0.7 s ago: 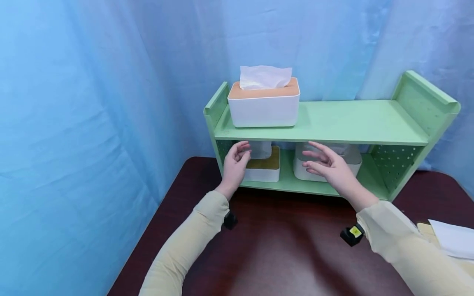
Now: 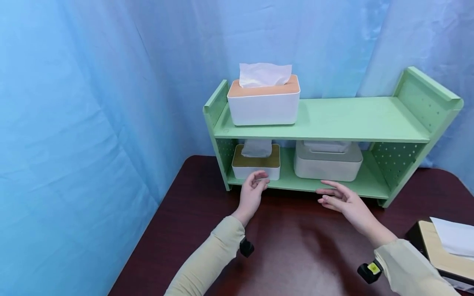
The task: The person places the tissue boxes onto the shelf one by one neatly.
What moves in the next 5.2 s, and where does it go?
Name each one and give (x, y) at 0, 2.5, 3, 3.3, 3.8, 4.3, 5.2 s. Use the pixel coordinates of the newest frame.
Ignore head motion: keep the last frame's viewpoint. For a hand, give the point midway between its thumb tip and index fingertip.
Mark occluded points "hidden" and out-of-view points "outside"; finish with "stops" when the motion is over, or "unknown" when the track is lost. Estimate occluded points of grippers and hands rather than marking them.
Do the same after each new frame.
dark tissue box with light wooden lid: (451, 254) (451, 254) (419, 244) (405, 239) (388, 233) (364, 230) (340, 224)
left hand: (270, 175) (330, 206) (344, 209) (357, 213) (357, 223) (347, 226) (324, 224)

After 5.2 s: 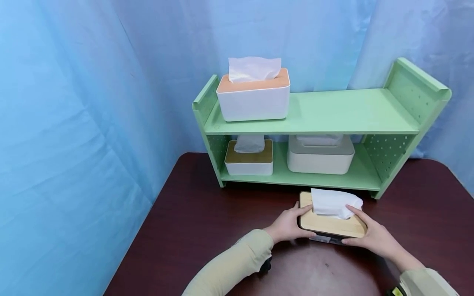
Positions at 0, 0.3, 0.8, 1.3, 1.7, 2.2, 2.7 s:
dark tissue box with light wooden lid: (333, 218) (326, 215) (328, 196) (340, 172) (345, 153) (350, 145) hidden
left hand: (318, 218) (311, 214) (311, 199) (315, 178) (319, 160) (321, 153) unknown
right hand: (346, 222) (339, 217) (344, 198) (360, 178) (367, 160) (373, 151) unknown

